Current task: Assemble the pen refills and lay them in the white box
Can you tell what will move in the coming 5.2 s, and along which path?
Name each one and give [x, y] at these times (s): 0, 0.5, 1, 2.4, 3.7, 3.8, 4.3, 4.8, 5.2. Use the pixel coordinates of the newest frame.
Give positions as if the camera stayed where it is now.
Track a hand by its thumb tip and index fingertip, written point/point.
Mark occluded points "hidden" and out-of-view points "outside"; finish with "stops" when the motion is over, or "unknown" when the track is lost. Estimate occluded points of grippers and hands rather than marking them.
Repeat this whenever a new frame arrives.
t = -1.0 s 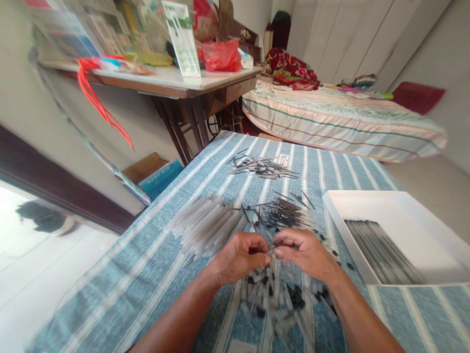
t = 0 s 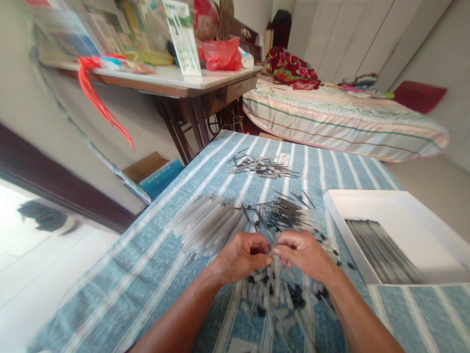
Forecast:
translucent grey pen barrel: [269, 253] [271, 253] [270, 247] [254, 229] [252, 228] [251, 228] [253, 230] [249, 227] [245, 224]
left hand: [274, 262]/[268, 260] [274, 262]/[268, 262] [267, 255]/[268, 258] [257, 222]/[252, 226] [255, 223]/[255, 226] [256, 224]/[255, 225] [259, 226]/[257, 229] [256, 224]/[255, 225] [244, 217]/[242, 219]
right hand: [272, 248]/[283, 261] [272, 246]/[284, 260] [272, 242]/[286, 258] [304, 237]/[303, 240] [298, 240]/[298, 243] [297, 240]/[296, 243] [284, 243]/[287, 242] [279, 250]/[277, 247] [278, 245]/[279, 242]

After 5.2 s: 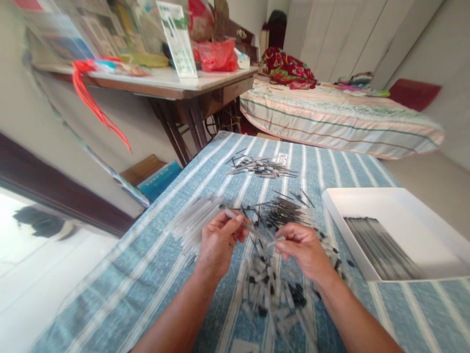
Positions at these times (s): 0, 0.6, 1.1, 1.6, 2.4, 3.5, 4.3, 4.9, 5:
translucent grey pen barrel: [245, 225] [246, 226] [247, 226] [247, 226] [250, 229] [385, 236] hidden hidden hidden
left hand: [244, 218]/[241, 220] [241, 217]/[238, 218] [241, 217]/[238, 218] [244, 219]/[241, 220] [251, 221]/[247, 226] [275, 237]/[274, 237] [265, 232]/[264, 232] [265, 238]/[266, 240] [270, 241]/[271, 244]
right hand: [277, 244]/[279, 242] [275, 244]/[280, 242] [273, 244]/[278, 242] [269, 245]/[270, 241] [270, 243]/[270, 243] [398, 246]/[394, 250] [338, 238]/[333, 241] [285, 239]/[283, 240] [282, 246]/[277, 243]

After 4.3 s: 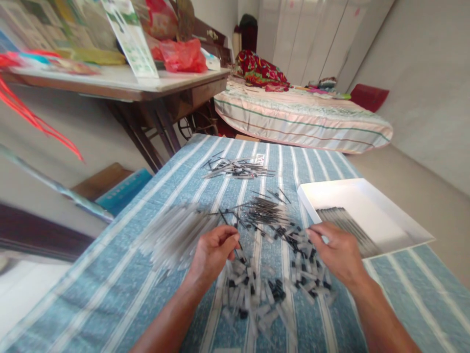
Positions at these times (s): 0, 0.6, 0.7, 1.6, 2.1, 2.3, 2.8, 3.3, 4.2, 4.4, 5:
thin black pen refill: hidden [263, 236] [258, 242] [265, 236] [267, 236] [267, 238] [248, 252] [259, 242] [257, 230] stops
left hand: [241, 237]/[240, 236] [243, 242]/[244, 244] [247, 245]/[249, 248] [246, 249]/[248, 248] [233, 238]/[235, 238] [223, 234]/[225, 236] [220, 242]/[218, 245] [218, 244]/[219, 247] [232, 241]/[234, 242] stops
right hand: [310, 232]/[307, 236] [263, 240]/[262, 241] [260, 248]/[255, 246] [263, 243]/[260, 236] [267, 241]/[265, 240] [268, 239]/[268, 238] [247, 254]/[249, 261] [259, 244]/[259, 250] [262, 235]/[260, 240] [262, 236]/[259, 241] [261, 246]/[260, 248]

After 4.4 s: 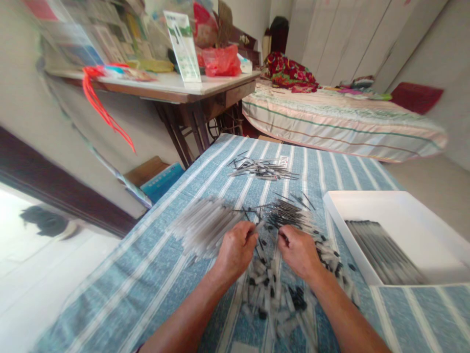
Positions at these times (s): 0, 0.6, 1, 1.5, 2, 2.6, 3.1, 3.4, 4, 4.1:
thin black pen refill: [279, 231] [277, 232] [284, 235] [291, 238] [294, 239] [287, 248] [291, 241] [297, 232] [290, 232] [289, 233]
translucent grey pen barrel: hidden hidden [253, 227] [254, 227] [258, 230] [257, 246] [264, 250] [281, 221] [271, 238] [272, 240]
left hand: [254, 235]/[257, 238] [253, 236]/[254, 238] [252, 235]/[254, 237] [251, 233]/[253, 233] [253, 236]/[258, 238] [253, 250]/[257, 259] [265, 257]/[265, 259] [266, 245]/[265, 243] [270, 250]/[270, 247] [272, 253]/[271, 251]
right hand: [284, 237]/[280, 241] [282, 246]/[281, 248] [298, 250]/[295, 253] [315, 255]/[317, 263] [318, 250]/[317, 260] [316, 253]/[317, 263] [303, 235]/[304, 241] [313, 228]/[313, 226] [303, 236]/[304, 236] [301, 240]/[300, 239]

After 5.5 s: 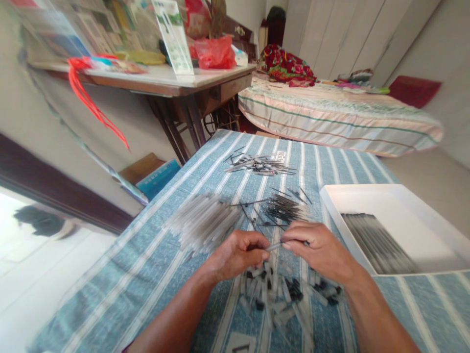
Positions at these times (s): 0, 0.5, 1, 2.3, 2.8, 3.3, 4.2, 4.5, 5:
translucent grey pen barrel: [268, 248] [269, 246] [268, 246] [269, 246] [268, 243] [256, 233] [240, 224] stops
translucent pen cap: hidden hidden hidden hidden hidden hidden hidden [269, 255] [275, 263]
left hand: [272, 257]/[271, 258] [271, 256]/[267, 255] [270, 255]/[267, 254] [270, 255]/[267, 255] [264, 249]/[267, 253] [256, 230]/[253, 233] [240, 213]/[235, 217] stops
right hand: [284, 242]/[284, 252] [280, 238]/[291, 254] [277, 240]/[294, 255] [277, 240]/[290, 252] [277, 239]/[289, 251] [274, 241]/[282, 250] [268, 257]/[267, 257] [273, 260]/[273, 264] [284, 266]/[278, 268]

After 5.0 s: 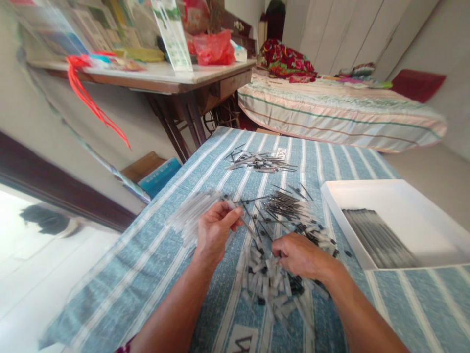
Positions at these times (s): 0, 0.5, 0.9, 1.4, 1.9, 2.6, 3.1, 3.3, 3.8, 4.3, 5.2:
translucent grey pen barrel: [242, 221] [244, 219] [244, 219] [248, 221] [246, 221] [249, 221] [295, 195] [370, 193] [387, 231] hidden hidden
translucent pen cap: [276, 258] [272, 246] [269, 241] [269, 239] [268, 232] [267, 232] hidden hidden hidden hidden hidden
left hand: [242, 210]/[238, 215] [242, 210]/[239, 212] [243, 210]/[238, 212] [244, 212]/[239, 214] [242, 215]/[240, 215] [244, 212]/[240, 214] [258, 216]/[258, 211] [260, 220]/[260, 218] [268, 227]/[267, 225] [262, 228]/[263, 227] [246, 228]/[249, 231]
right hand: [285, 261]/[279, 263] [280, 252]/[281, 251] [277, 249]/[279, 249] [274, 248]/[277, 247] [271, 238]/[273, 238] [270, 236]/[272, 240] [316, 208]/[313, 210] [390, 209]/[384, 210] [401, 237]/[401, 247] [393, 229]/[391, 233] [275, 247]/[275, 251]

